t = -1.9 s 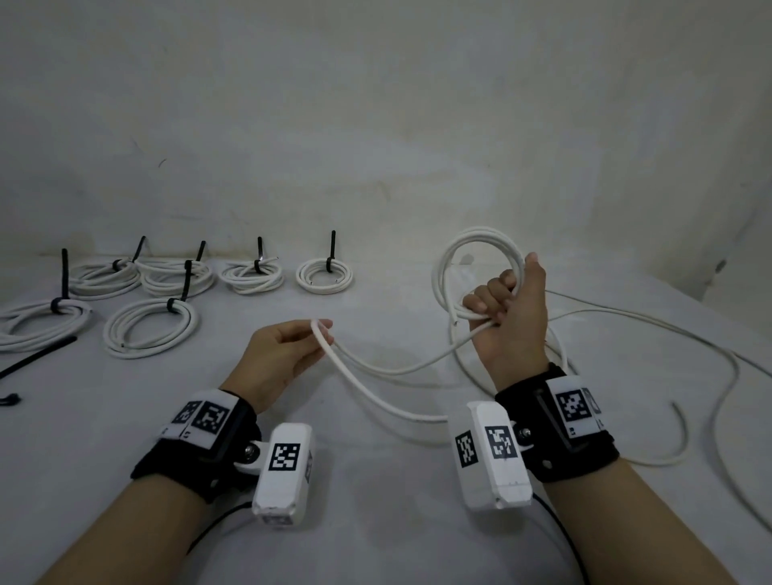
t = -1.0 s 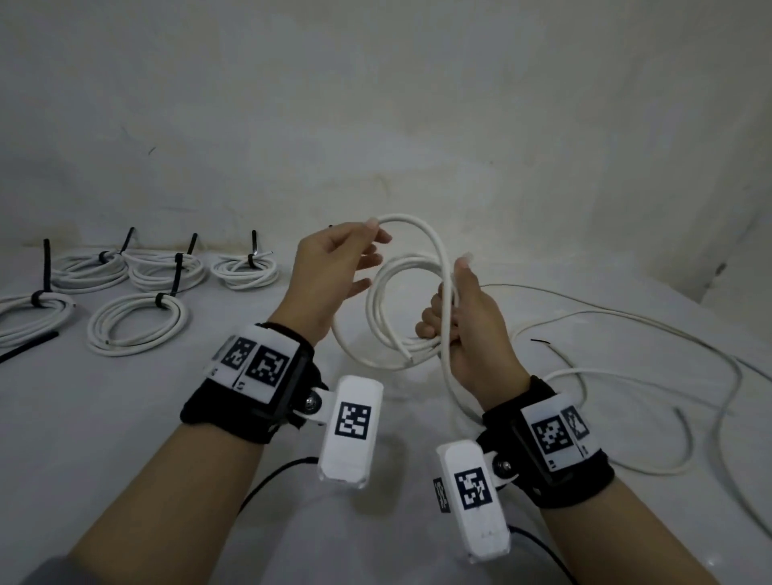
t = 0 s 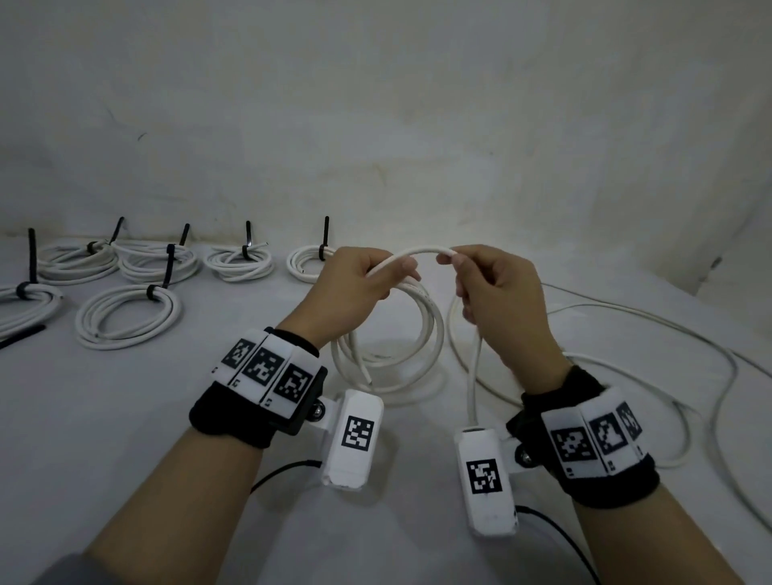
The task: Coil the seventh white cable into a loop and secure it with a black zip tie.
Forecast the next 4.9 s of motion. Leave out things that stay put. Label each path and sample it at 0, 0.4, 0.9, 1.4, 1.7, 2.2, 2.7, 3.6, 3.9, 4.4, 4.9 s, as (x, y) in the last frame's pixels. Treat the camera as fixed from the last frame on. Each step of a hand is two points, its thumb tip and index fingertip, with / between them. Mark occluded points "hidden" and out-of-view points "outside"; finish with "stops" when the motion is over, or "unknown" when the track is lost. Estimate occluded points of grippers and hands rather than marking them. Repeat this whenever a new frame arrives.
white cable: (392, 326) (367, 297) (354, 277) (365, 268) (361, 266) (358, 258) (378, 273) (417, 261) (408, 271) (379, 290) (353, 304)
left hand: (409, 252)/(415, 277) (376, 226)/(385, 250) (356, 212)/(326, 257) (349, 201)/(343, 241) (338, 202)/(332, 251) (315, 208)/(317, 250) (345, 225)/(350, 257) (394, 338)/(385, 342) (356, 318)/(360, 302) (324, 272)/(344, 258) (326, 253)/(346, 270)
right hand: (461, 249)/(441, 258) (483, 240)/(463, 244) (426, 274)/(422, 252) (417, 289)/(419, 300) (414, 270)/(409, 264) (395, 267)/(407, 265) (426, 228)/(407, 260) (476, 233)/(453, 275) (471, 243)/(443, 284) (437, 259)/(417, 300) (399, 261)/(390, 307)

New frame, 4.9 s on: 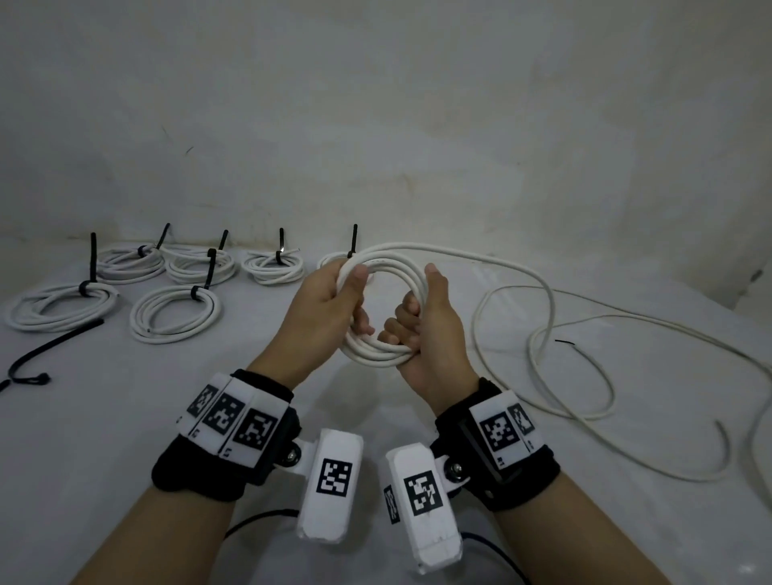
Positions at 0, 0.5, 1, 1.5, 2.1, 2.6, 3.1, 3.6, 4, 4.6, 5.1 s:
white cable: (384, 306) (367, 307) (372, 297) (371, 286) (389, 296) (425, 284) (405, 296) (380, 308) (395, 346) (410, 343) (389, 323)
left hand: (360, 258)/(378, 275) (339, 255)/(354, 279) (338, 251)/(359, 271) (330, 245)/(354, 257) (350, 253)/(373, 269) (377, 331)/(378, 380) (345, 256)/(387, 278) (353, 269)/(370, 289) (395, 301)/(392, 309) (396, 290)/(400, 319) (365, 271)/(372, 303)
right hand: (427, 266)/(418, 310) (402, 258)/(412, 242) (389, 275)/(403, 259) (406, 255)/(392, 249) (448, 232)/(423, 291) (482, 251)/(462, 290) (461, 261)/(442, 300) (426, 258)/(401, 274) (411, 281)/(403, 276) (433, 264)/(428, 263) (399, 279)/(403, 304)

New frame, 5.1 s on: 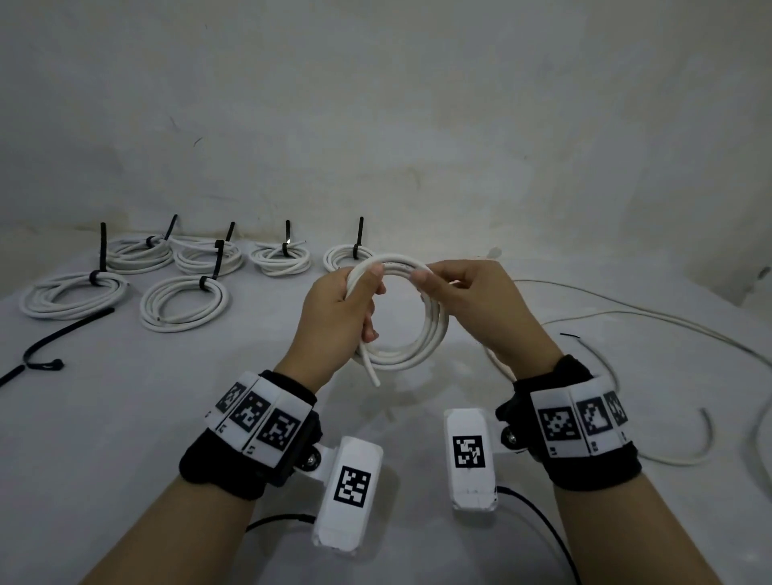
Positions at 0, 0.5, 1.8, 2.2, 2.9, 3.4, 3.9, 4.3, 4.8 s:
white cable: (398, 312) (395, 310) (378, 300) (360, 280) (366, 294) (368, 306) (378, 300) (364, 306) (346, 322)
left hand: (374, 261)/(381, 293) (382, 257)/(389, 267) (358, 249)/(370, 271) (326, 240)/(344, 259) (341, 242)/(353, 268) (360, 246)/(371, 273) (358, 244)/(359, 283) (317, 257)/(343, 281) outside
right hand: (408, 268)/(411, 293) (417, 290)/(408, 284) (391, 282)/(404, 251) (359, 340)/(361, 317) (371, 328)/(394, 261) (393, 247)/(382, 286) (420, 255)/(399, 291) (403, 267)/(393, 299) (388, 280)/(378, 314)

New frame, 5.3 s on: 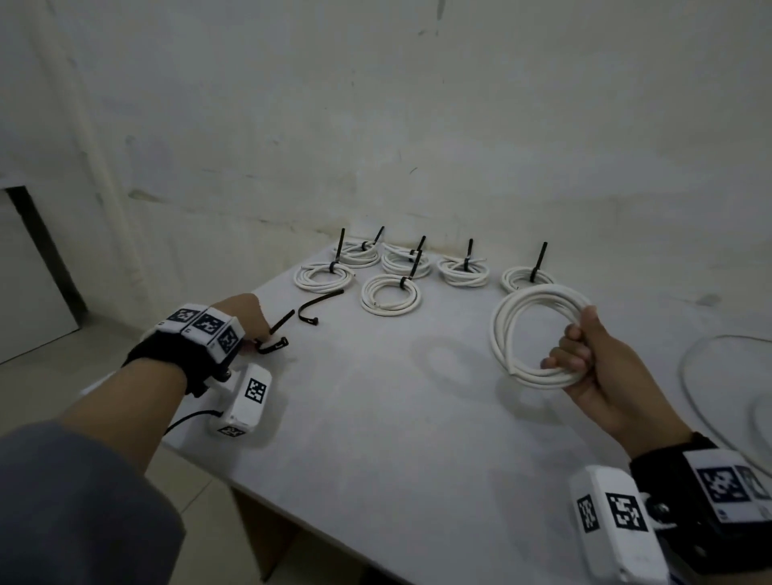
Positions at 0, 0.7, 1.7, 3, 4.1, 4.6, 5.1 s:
white cable: (542, 335) (582, 319) (577, 327) (553, 337) (579, 367) (581, 365) (577, 374)
black zip tie: (268, 335) (565, 329) (583, 295) (556, 290) (597, 317) (596, 312) (600, 321)
left hand: (271, 337)/(263, 339) (562, 333)/(557, 330) (581, 316)/(575, 315) (556, 289)/(550, 288) (594, 318)/(586, 291) (593, 319)/(585, 290) (603, 326)/(596, 303)
right hand: (597, 307)/(574, 332) (633, 297)/(610, 324) (623, 303)/(598, 331) (591, 308)/(573, 335) (595, 324)/(613, 324) (603, 321)/(620, 321) (605, 330)/(606, 333)

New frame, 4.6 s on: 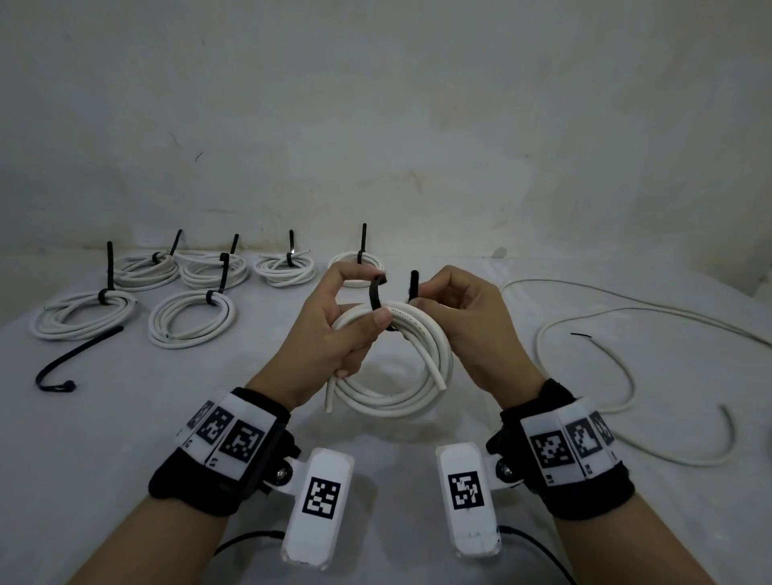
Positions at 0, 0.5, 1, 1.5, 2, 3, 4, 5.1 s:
white cable: (391, 359) (391, 369) (393, 374) (392, 374) (393, 377) (379, 377) (393, 372) (380, 379)
black zip tie: (391, 302) (396, 310) (399, 316) (402, 320) (402, 321) (405, 332) (404, 319) (395, 341)
left hand: (387, 311)/(381, 277) (400, 315)/(393, 289) (404, 321)/(397, 293) (411, 326)/(399, 299) (413, 327)/(400, 300) (418, 340)/(399, 313) (421, 328)/(399, 302) (417, 318)/(396, 314)
right hand: (406, 304)/(418, 302) (410, 313)/(411, 316) (412, 319)/(411, 323) (413, 320)/(409, 324) (417, 324)/(412, 326) (409, 327)/(407, 331) (407, 326)/(392, 321) (397, 299)/(405, 306)

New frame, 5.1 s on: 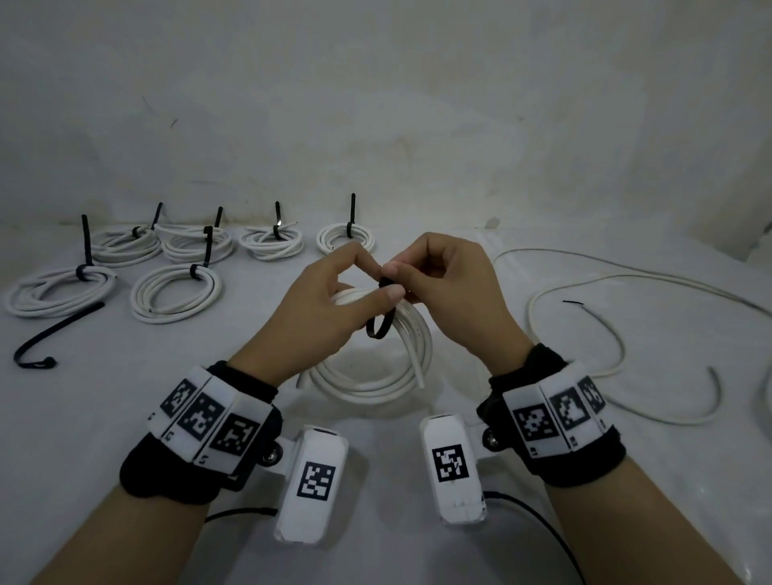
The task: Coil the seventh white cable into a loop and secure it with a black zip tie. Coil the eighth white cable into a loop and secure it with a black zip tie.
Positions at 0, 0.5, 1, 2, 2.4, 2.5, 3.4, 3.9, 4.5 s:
white cable: (368, 347) (371, 362) (377, 363) (367, 287) (333, 289) (317, 284) (263, 293) (267, 292) (270, 293)
black zip tie: (382, 309) (401, 285) (404, 278) (366, 204) (341, 226) (318, 232) (271, 262) (277, 261) (286, 261)
left hand: (404, 284)/(383, 281) (400, 303)/(387, 298) (411, 306)/(395, 307) (353, 257)/(365, 267) (308, 271)/(324, 257) (290, 268)/(305, 265) (290, 314)/(257, 268) (303, 308)/(260, 260) (484, 293)/(480, 289)
right hand: (384, 266)/(393, 273) (419, 235)/(425, 245) (413, 247)/(427, 259) (404, 248)/(392, 258) (388, 289)/(374, 294) (384, 313)/(374, 310) (378, 327)/(368, 329) (390, 318)/(383, 318) (590, 406)/(596, 380)

